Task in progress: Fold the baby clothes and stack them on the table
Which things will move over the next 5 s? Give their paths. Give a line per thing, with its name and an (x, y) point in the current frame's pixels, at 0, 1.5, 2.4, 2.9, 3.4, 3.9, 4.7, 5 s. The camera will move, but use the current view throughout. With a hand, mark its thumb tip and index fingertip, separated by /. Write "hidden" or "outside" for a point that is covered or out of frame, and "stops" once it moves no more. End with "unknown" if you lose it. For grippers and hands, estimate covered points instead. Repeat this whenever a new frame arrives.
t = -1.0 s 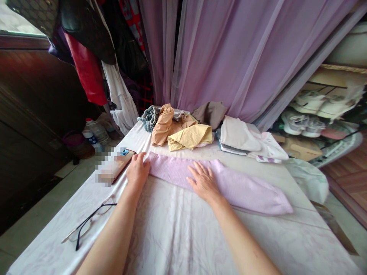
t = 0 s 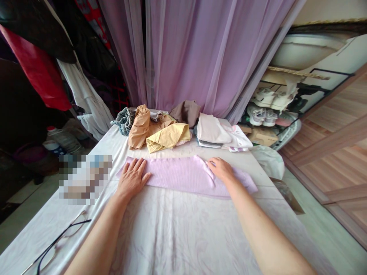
left hand: (150, 173)/(146, 161) (150, 172)/(147, 160) (150, 173)/(147, 162) (188, 189)/(189, 177) (208, 180)/(206, 168) (210, 182)/(207, 167) unknown
right hand: (209, 162)/(208, 163) (250, 195)/(241, 193) (216, 195)/(211, 195) (227, 189)/(221, 183) (248, 176)/(245, 182) (250, 174)/(242, 174) (243, 183)/(235, 171) (244, 183)/(241, 170)

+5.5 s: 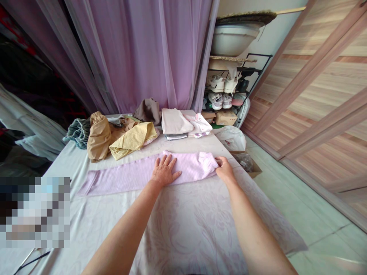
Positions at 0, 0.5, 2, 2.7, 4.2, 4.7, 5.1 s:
lilac baby pants: (154, 171) (153, 171) (164, 170) (161, 172) (162, 172) (175, 170) (183, 168)
left hand: (181, 172)/(176, 159) (181, 172)/(176, 159) (150, 175)/(148, 164) (97, 175)/(98, 174) (98, 172)/(95, 175) (141, 159)/(140, 157) (174, 160)/(173, 161)
right hand: (215, 168)/(213, 158) (197, 158)/(191, 152) (192, 168)/(192, 159) (192, 168)/(193, 160) (166, 178)/(163, 167) (159, 171)/(155, 167) (169, 168)/(173, 154)

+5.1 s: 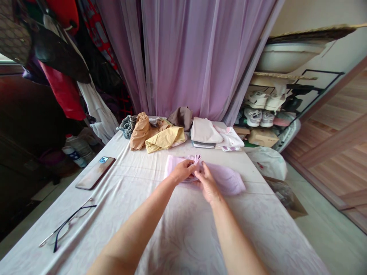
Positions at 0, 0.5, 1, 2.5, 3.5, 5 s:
lilac baby pants: (206, 175) (204, 174) (196, 172) (201, 175) (211, 169) (219, 174)
left hand: (200, 164)/(198, 165) (176, 175)/(172, 162) (157, 177)/(161, 161) (162, 174)/(158, 166) (207, 173)/(206, 164) (219, 187)/(215, 171)
right hand: (195, 170)/(198, 159) (198, 168)/(196, 168) (183, 156)/(183, 154) (179, 176)/(180, 165) (198, 161)/(196, 160) (225, 176)/(222, 169)

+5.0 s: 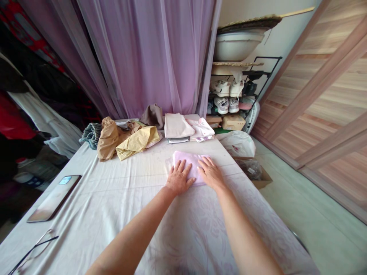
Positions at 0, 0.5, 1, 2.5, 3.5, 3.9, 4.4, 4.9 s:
lilac baby pants: (192, 167) (194, 168) (194, 168) (177, 122) stops
left hand: (195, 179)/(191, 165) (183, 177)/(182, 167) (159, 172)/(159, 165) (157, 174)/(159, 167) (157, 174)/(159, 167) (155, 172)/(157, 166) stops
right hand: (200, 167)/(197, 161) (205, 166)/(209, 168) (205, 162)/(207, 164) (178, 127)/(179, 127) (179, 129)/(177, 135) (173, 143)/(176, 148) (188, 160)/(189, 159) (195, 162)/(196, 161)

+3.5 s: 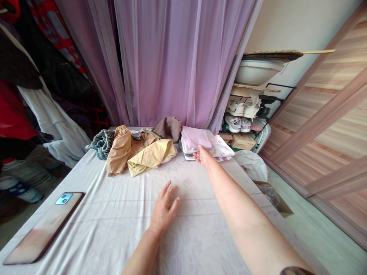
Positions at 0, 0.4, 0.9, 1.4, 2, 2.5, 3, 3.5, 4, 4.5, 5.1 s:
yellow baby garment: (151, 156) (151, 156) (151, 156) (151, 156) (151, 156) (151, 156) (155, 154) (179, 178) (192, 193) (187, 193) (187, 195)
left hand: (177, 198)/(178, 189) (174, 196)/(175, 187) (173, 196)/(175, 188) (170, 196)/(173, 188) (152, 179)/(151, 171) (152, 176)/(153, 172) (153, 171)/(153, 164) (199, 202)/(202, 195) (182, 186)/(184, 182) (167, 165)/(168, 168) (178, 168)/(171, 171)
right hand: (198, 145)/(194, 151) (193, 161)/(195, 167) (214, 184)/(213, 183) (219, 186)/(220, 185) (220, 186)/(219, 185) (219, 186)/(219, 184) (219, 186)/(219, 185) (221, 185)/(217, 183) (223, 185)/(218, 180) (216, 193)/(214, 183) (214, 197)/(211, 186)

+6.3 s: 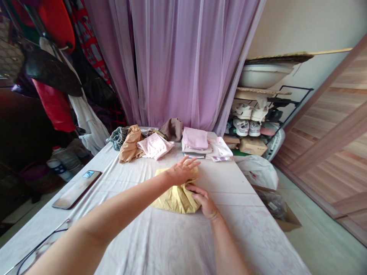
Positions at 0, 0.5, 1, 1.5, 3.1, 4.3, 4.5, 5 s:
yellow baby garment: (177, 193) (173, 192) (173, 191) (186, 180) (179, 179) (181, 173) (181, 175) (177, 193)
left hand: (187, 178)/(199, 180) (173, 183)/(179, 182) (169, 183)/(171, 185) (166, 199)/(165, 194) (149, 178)/(156, 176) (150, 185)/(149, 184) (142, 201)/(140, 199) (153, 198)/(150, 200)
right hand: (190, 194)/(186, 189) (194, 186)/(194, 185) (191, 177)/(190, 177) (220, 182)/(220, 181) (206, 185)/(201, 180) (204, 191)/(204, 193) (205, 200)/(203, 199) (202, 181)/(199, 182)

